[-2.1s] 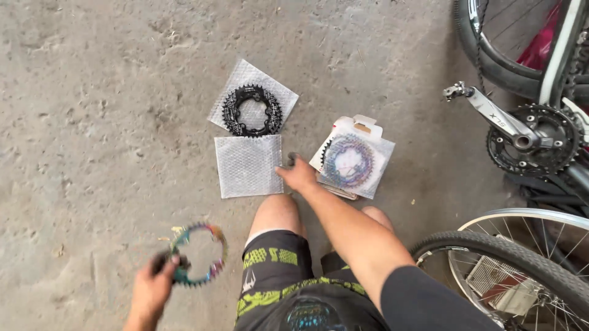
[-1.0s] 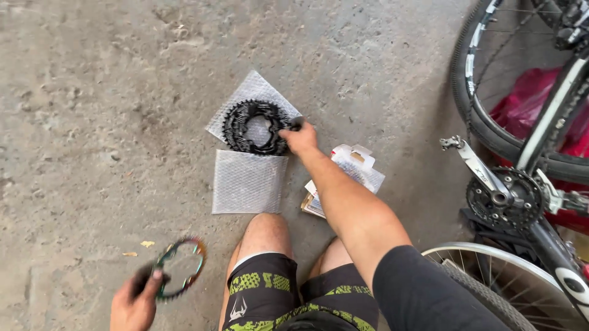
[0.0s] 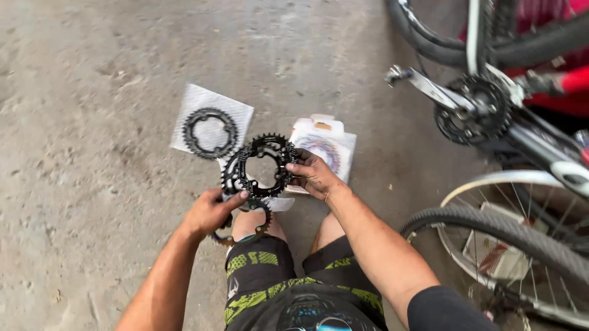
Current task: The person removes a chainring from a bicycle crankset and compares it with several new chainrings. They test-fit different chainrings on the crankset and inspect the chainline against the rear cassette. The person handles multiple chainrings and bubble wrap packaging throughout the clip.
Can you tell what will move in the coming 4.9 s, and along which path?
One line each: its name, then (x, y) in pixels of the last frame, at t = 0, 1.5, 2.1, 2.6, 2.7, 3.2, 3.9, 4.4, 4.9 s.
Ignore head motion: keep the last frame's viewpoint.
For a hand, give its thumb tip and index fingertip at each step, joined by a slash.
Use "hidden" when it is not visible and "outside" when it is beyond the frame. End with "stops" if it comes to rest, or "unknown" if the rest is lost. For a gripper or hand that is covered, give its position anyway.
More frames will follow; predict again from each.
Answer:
iridescent rainbow chainring: (241, 221) (240, 276) outside outside outside (339, 312) outside outside (251, 314)
single black chainring: (267, 165) (239, 235) outside outside outside outside (501, 321) (445, 303) (432, 319)
bubble wrap pouch: (271, 200) (246, 266) outside outside outside outside outside outside outside
left hand: (246, 196)/(234, 212) (229, 281)/(228, 284) outside/(365, 324) outside outside (346, 311)/(331, 291) outside/(375, 326) outside (278, 310)/(264, 296)
right hand: (287, 167)/(290, 153) (409, 176)/(399, 172) (489, 312)/(470, 293) outside outside/(484, 324) (526, 330)/(531, 302) (481, 295)/(484, 260) (437, 269)/(427, 260) (400, 311)/(407, 292)

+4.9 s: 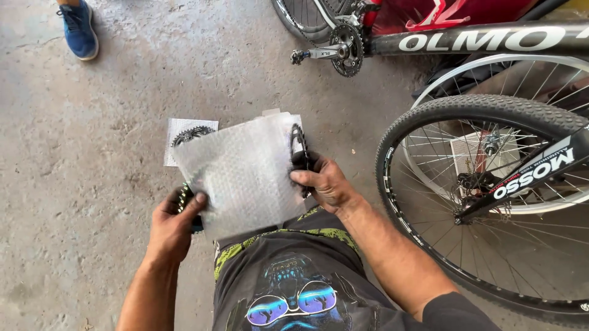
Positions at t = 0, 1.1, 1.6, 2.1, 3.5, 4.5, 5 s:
iridescent rainbow chainring: (187, 200) (227, 175) (211, 192) (251, 185) (259, 199) (261, 167) (261, 167)
single black chainring: (300, 160) (275, 157) (286, 154) (293, 153) (278, 171) (297, 185) (287, 193)
pair of black chainrings: (192, 136) (192, 136) (192, 136) (192, 136) (192, 136) (192, 136) (170, 170)
bubble wrap pouch: (244, 175) (257, 186) (264, 190) (272, 197) (266, 199) (261, 165) (261, 165)
left hand: (205, 194)/(198, 194) (253, 187)/(235, 188) (212, 240)/(223, 237) (246, 185)/(251, 211) (264, 198)/(262, 188) (204, 203)/(194, 198) (174, 196)/(167, 194)
right hand: (291, 175)/(294, 163) (261, 177)/(268, 170) (275, 173)/(276, 170) (282, 167)/(284, 167) (273, 192)/(273, 188) (298, 195)/(297, 195) (295, 177)/(295, 185)

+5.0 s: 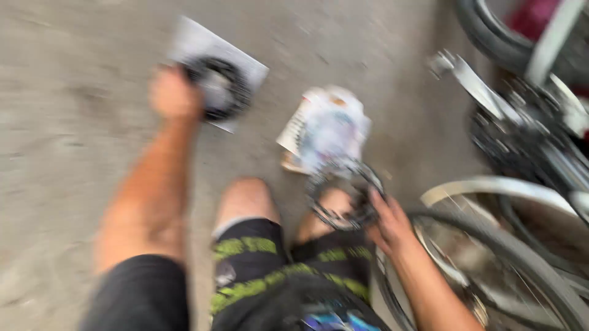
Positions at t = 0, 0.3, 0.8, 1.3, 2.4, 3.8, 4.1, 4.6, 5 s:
single black chainring: (345, 195) (344, 188) (345, 189) (336, 192) (328, 184) hidden hidden hidden hidden
pair of black chainrings: (215, 89) (225, 72) (223, 89) (233, 109) (381, 213) (378, 178) (334, 189) (334, 187) (382, 264)
bubble wrap pouch: (219, 74) (219, 74) (219, 74) (219, 74) (219, 74) (219, 74) (219, 74) (217, 72) (320, 167)
left hand: (188, 84)/(178, 73) (186, 73)/(167, 52) (185, 84)/(172, 75) (196, 103)/(185, 94) (298, 187)/(287, 176) unknown
right hand: (369, 191)/(358, 187) (403, 173)/(362, 178) (398, 174)/(360, 177) (388, 175)/(350, 180) (370, 207)/(372, 194) (368, 168)/(366, 162) (332, 176)/(331, 178) (324, 183)/(334, 175) (315, 188)/(325, 178)

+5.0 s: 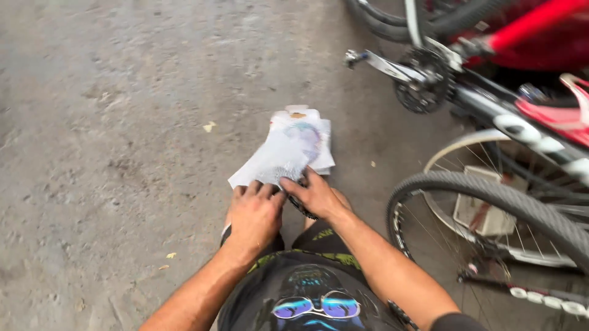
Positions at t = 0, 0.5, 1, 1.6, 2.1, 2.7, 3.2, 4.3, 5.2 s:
pair of black chainrings: (304, 200) (335, 225) (374, 255) (404, 286) (389, 293) (378, 282) (371, 297) (333, 253) (315, 147)
bubble wrap pouch: (274, 164) (306, 222) (320, 256) (347, 270) (333, 278) (343, 283) (326, 283) (326, 264) (318, 150)
left hand: (278, 201)/(284, 196) (322, 254)/(300, 224) (312, 254)/(307, 247) (341, 255)/(336, 248) (336, 248)/(330, 236) (351, 254)/(344, 250) (372, 283)/(363, 279) (318, 258)/(312, 241) (308, 145)/(283, 140)
right hand: (280, 184)/(294, 177) (319, 239)/(320, 215) (359, 265)/(370, 228) (431, 275)/(428, 266) (409, 278)/(402, 270) (394, 264)/(391, 263) (372, 262)/(361, 261) (341, 242)/(337, 240) (333, 151)/(343, 155)

